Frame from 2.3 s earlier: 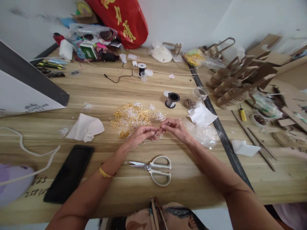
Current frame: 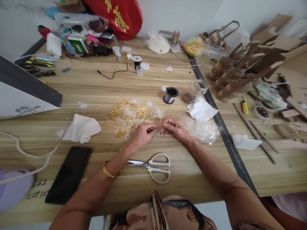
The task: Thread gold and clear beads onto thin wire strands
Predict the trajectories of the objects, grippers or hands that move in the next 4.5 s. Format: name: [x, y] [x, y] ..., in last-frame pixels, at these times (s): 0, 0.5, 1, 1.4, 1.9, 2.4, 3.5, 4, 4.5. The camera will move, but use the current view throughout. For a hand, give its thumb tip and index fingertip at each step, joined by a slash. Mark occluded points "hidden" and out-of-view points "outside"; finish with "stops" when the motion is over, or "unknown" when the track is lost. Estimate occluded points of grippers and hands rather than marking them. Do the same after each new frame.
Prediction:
left hand: [156, 132]/[159, 129] [158, 133]/[159, 134] [154, 135]/[156, 134] [155, 138]/[155, 135] [153, 139]/[154, 139] [154, 140]/[154, 141] [155, 140]/[155, 142] [155, 140]/[155, 141] [151, 132]/[153, 133]
right hand: [164, 125]/[164, 129] [161, 129]/[162, 132] [161, 128]/[162, 131] [161, 127]/[162, 131] [160, 129]/[162, 132] [159, 129]/[161, 132] [163, 126]/[165, 131] [162, 124]/[162, 128] [159, 124]/[161, 127]

